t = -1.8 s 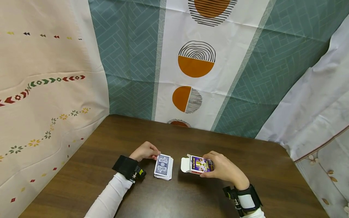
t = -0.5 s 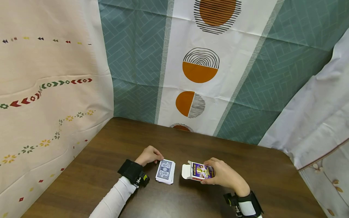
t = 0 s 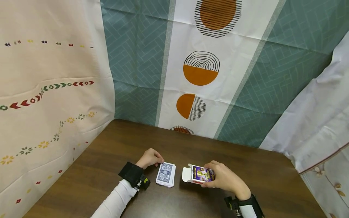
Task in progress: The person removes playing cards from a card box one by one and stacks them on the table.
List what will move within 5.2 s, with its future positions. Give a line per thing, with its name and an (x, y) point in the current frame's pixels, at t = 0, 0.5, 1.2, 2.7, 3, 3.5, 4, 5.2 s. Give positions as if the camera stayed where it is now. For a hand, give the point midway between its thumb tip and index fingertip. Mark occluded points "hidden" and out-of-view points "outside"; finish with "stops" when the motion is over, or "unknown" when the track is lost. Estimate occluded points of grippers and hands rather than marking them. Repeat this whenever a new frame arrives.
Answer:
blue-backed playing card: hidden hidden hidden (191, 156) (187, 156) (169, 162) (170, 168) (171, 168)
left hand: (162, 162) (175, 163) (187, 177) (173, 160) (170, 156) (161, 157) (163, 160) (179, 163)

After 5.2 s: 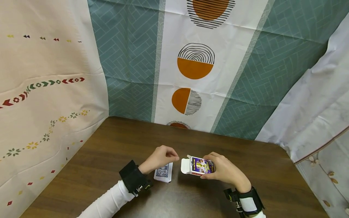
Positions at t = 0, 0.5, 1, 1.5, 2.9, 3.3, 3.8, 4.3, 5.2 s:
blue-backed playing card: hidden hidden hidden (190, 166) (174, 159) (170, 161) (159, 165) (158, 166) (160, 163)
left hand: (176, 159) (187, 167) (187, 168) (187, 168) (166, 157) (163, 154) (156, 156) (157, 157) (158, 160)

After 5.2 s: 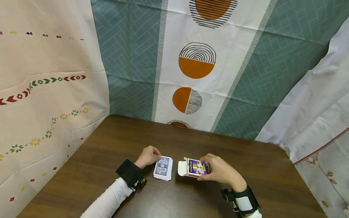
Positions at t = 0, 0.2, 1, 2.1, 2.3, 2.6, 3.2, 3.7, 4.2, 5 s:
blue-backed playing card: hidden hidden hidden hidden hidden (183, 168) (185, 166) (181, 164) (172, 163) (163, 165)
left hand: (159, 158) (158, 158) (181, 168) (183, 172) (183, 172) (181, 171) (174, 167) (169, 159) (167, 153) (160, 155)

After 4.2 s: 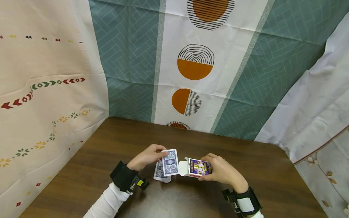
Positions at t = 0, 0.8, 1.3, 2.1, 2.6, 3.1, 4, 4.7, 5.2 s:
blue-backed playing card: (170, 162) (162, 165) (161, 167) stops
blue-backed playing card: hidden hidden hidden hidden hidden hidden (186, 171) (185, 171) (180, 161)
left hand: (167, 155) (160, 157) (159, 159) (160, 157) (181, 169) (182, 173) (176, 168) (167, 162) (163, 153)

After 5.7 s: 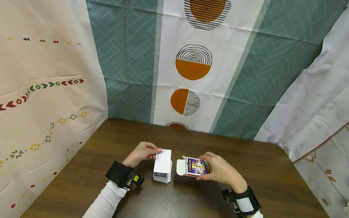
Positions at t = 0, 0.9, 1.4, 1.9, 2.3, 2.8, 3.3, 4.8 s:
left hand: (158, 152) (155, 157) (154, 159) (153, 154) (175, 166) (180, 171) (181, 172) (161, 156)

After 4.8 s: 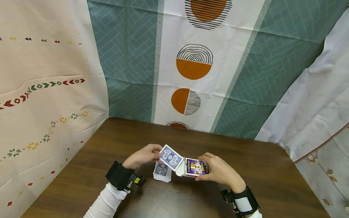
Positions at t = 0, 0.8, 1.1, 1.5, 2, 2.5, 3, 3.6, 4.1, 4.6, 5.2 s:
blue-backed playing card: (171, 157) (163, 164) (160, 165) (161, 166) (161, 162) stops
blue-backed playing card: hidden hidden hidden hidden hidden hidden hidden hidden (181, 168) (181, 168) (174, 162)
left hand: (161, 155) (158, 156) (157, 156) (157, 157) (157, 157) (156, 157) (178, 170) (180, 173) (179, 171) (179, 169) (165, 161)

